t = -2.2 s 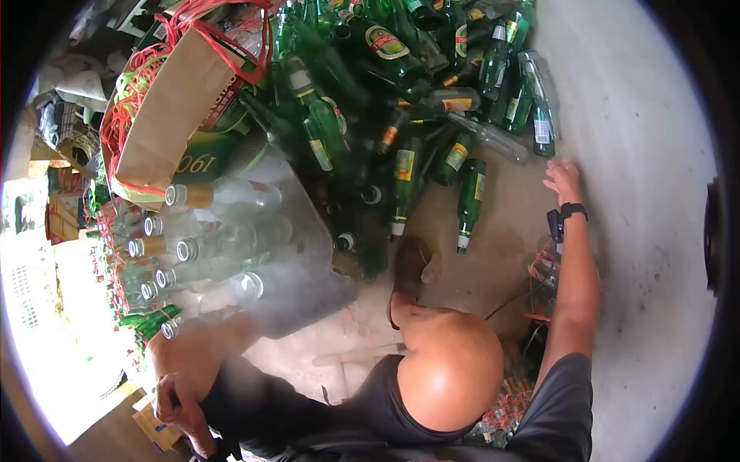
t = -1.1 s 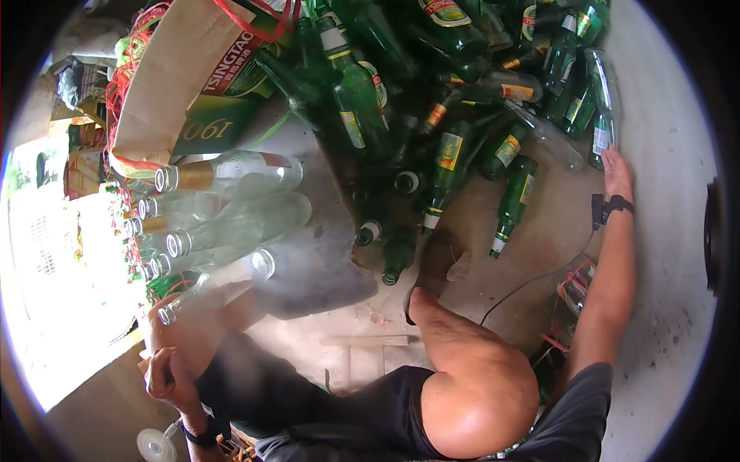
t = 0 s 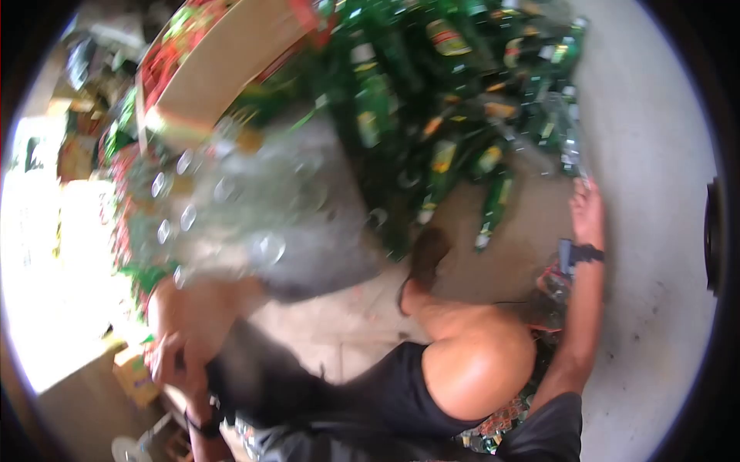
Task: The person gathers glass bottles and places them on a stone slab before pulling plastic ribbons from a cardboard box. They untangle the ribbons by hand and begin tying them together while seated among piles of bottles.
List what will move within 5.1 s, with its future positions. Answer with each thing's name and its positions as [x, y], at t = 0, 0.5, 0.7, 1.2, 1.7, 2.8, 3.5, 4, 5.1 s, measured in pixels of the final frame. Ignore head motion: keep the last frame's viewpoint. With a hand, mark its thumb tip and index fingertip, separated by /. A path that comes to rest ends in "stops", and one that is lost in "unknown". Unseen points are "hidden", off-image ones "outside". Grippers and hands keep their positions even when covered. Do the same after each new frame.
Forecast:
clear glass bottle: [565, 132] [449, 216] [351, 278] [271, 275] [256, 265] [260, 254] stops
clear glass bottle: [526, 148] [526, 148] [526, 148] [526, 148] [526, 148] [526, 148] [526, 148] [513, 137] [550, 161]
left hand: [183, 342]/[180, 337] [199, 356]/[192, 358] [201, 365]/[192, 368] [193, 379]/[185, 381] [196, 380]/[188, 383] [190, 367]/[189, 367] [185, 355]/[183, 353] [169, 347]/[168, 342] [182, 349]/[180, 349]
right hand: [589, 181]/[583, 175] [556, 257]/[545, 262] [409, 319]/[423, 318] [258, 297]/[280, 295] [222, 281]/[236, 272] [373, 242]/[386, 231] [508, 170]/[515, 155] [521, 160]/[521, 140] [543, 166]/[561, 153]

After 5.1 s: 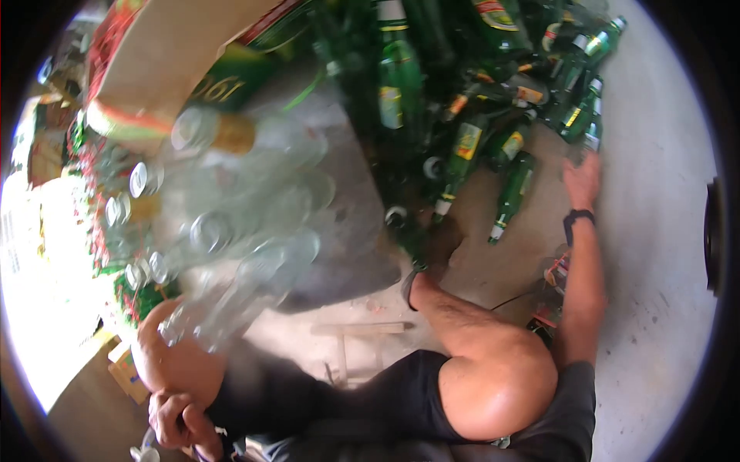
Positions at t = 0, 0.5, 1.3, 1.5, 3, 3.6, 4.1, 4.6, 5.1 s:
clear glass bottle: [575, 156] [552, 261] [312, 284] [302, 282] [310, 265] stops
clear bottle with yellow label: [519, 89] [519, 89] [519, 89] [519, 89] [519, 89] [519, 89] [519, 89] [508, 82] [502, 86]
left hand: [186, 401]/[185, 401] [199, 419]/[195, 416] [202, 428]/[198, 427] [208, 426]/[199, 427] [202, 418]/[199, 415] [205, 418]/[203, 416] [196, 414]/[193, 411] [186, 417]/[185, 406] [191, 415]/[191, 405]
right hand: [568, 160]/[587, 150] [556, 282]/[592, 242] [327, 298]/[294, 276] [318, 305]/[283, 276] [459, 228]/[462, 211] [508, 162]/[517, 147] [519, 117]/[528, 88] [510, 100]/[515, 70] [508, 99]/[512, 72]

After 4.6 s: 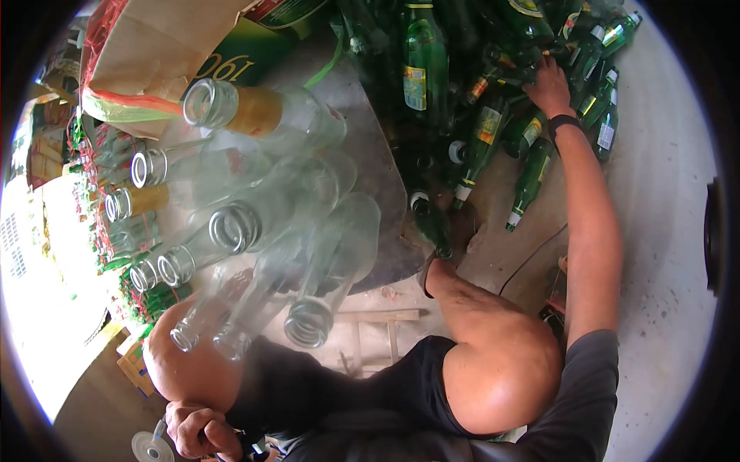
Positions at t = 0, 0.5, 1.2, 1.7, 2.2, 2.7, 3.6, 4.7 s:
clear bottle with yellow label: [527, 67] [521, 71] [524, 77] [522, 91] [544, 116] [573, 247] [547, 260] hidden
left hand: [204, 423]/[202, 410] [211, 423]/[210, 410] [211, 423]/[212, 411] [217, 428]/[211, 411] [219, 430]/[212, 412] [218, 421]/[211, 411] [224, 417]/[221, 414] [216, 452]/[214, 435]
right hand: [529, 86]/[535, 56] [528, 85]/[532, 58] [532, 99]/[541, 74] [527, 115]/[541, 89] [539, 142]/[559, 123] [565, 238]/[583, 235] [533, 253]/[548, 248] unknown

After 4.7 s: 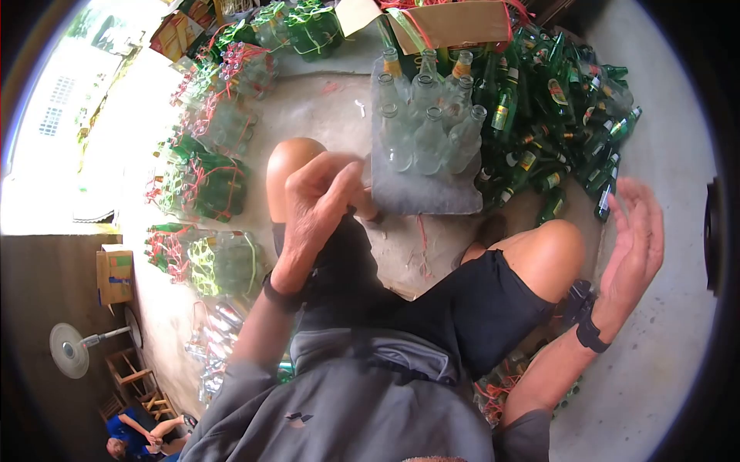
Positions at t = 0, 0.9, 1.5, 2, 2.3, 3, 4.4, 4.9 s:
left hand: [356, 169]/[361, 162] [355, 117]/[354, 110] [370, 95]/[378, 97] [375, 108]/[383, 107] [378, 107]/[388, 105] [378, 110]/[387, 108] [334, 31]/[343, 26] [332, 33]/[343, 28]

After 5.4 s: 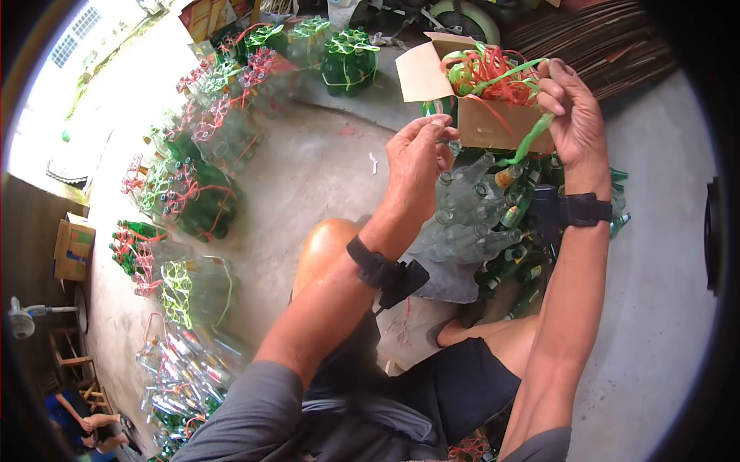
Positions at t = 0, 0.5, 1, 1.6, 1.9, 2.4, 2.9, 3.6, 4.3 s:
green plastic ribbon: [540, 118] [566, 63] [551, 97] [506, 209] [511, 209] [575, 210] [628, 195] [621, 223] [522, 202]
tangle of red and green ribbons: [486, 73] [494, 76] [491, 77] [492, 86] [487, 83] [490, 89] [497, 92] [511, 106] [506, 105]
left hand: [443, 123]/[449, 121] [465, 131]/[455, 119] [480, 118]/[461, 78] [466, 100]/[472, 98] [444, 86]/[456, 89] [434, 89]/[446, 92] [442, 91]/[452, 93] [490, 130]/[497, 124] [492, 149]/[505, 148]
right hand: [559, 64]/[550, 60] [592, 70]/[585, 61] [593, 125]/[585, 112] [526, 279]/[519, 270] [530, 277]/[525, 269] [603, 255]/[603, 245] [669, 249]/[667, 230] [655, 266]/[653, 249] [530, 156]/[529, 150]

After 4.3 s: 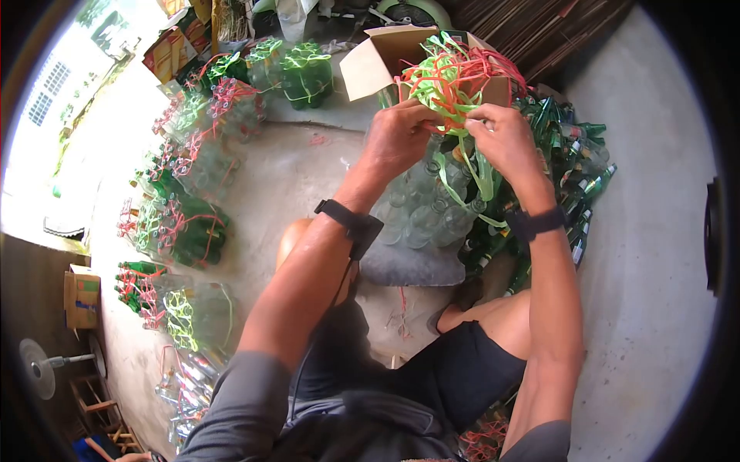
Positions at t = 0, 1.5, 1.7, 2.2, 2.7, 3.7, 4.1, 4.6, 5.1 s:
green plastic ribbon: [482, 171] [489, 165] [485, 166] [455, 194] [459, 199] [497, 162] [497, 120] [502, 116] [521, 154]
tangle of red and green ribbons: [449, 81] [445, 87] [443, 88] [439, 80] [440, 80] [435, 89] [421, 73] [421, 76] [431, 83]
left hand: [428, 125]/[441, 120] [432, 140]/[444, 123] [429, 117]/[425, 95] [449, 129]/[451, 122] [438, 122]/[447, 119] [405, 109]/[414, 106] [407, 108]/[416, 107] [395, 100]/[403, 104] [381, 98]/[389, 96]
right hand: [470, 122]/[470, 116] [482, 99]/[480, 100] [481, 102]/[480, 104] [457, 103]/[453, 102] [453, 137]/[447, 134] [454, 99]/[447, 99] [465, 43]/[474, 29] [513, 108]/[516, 99] [542, 166]/[539, 166]

